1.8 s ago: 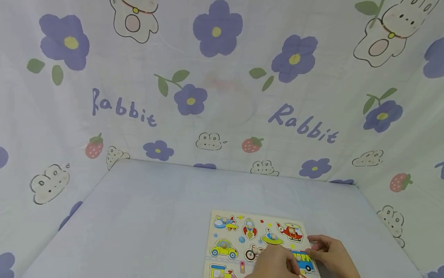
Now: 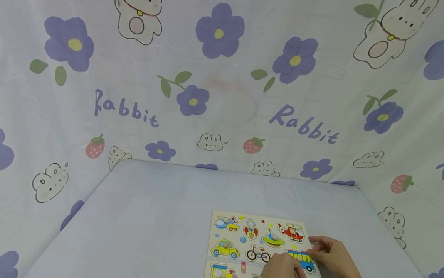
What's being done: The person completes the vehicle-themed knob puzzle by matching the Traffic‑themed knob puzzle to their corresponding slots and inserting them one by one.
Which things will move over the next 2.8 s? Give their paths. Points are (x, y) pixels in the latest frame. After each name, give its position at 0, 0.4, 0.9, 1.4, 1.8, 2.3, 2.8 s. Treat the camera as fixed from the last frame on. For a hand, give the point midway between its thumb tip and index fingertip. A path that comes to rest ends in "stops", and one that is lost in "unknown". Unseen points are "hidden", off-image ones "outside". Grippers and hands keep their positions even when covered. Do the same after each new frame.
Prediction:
left hand: (300, 268) (301, 269) (302, 270) (304, 270) (306, 268) (252, 232) (206, 194)
right hand: (304, 235) (305, 235) (305, 236) (304, 236) (305, 234) (309, 231) (321, 213)

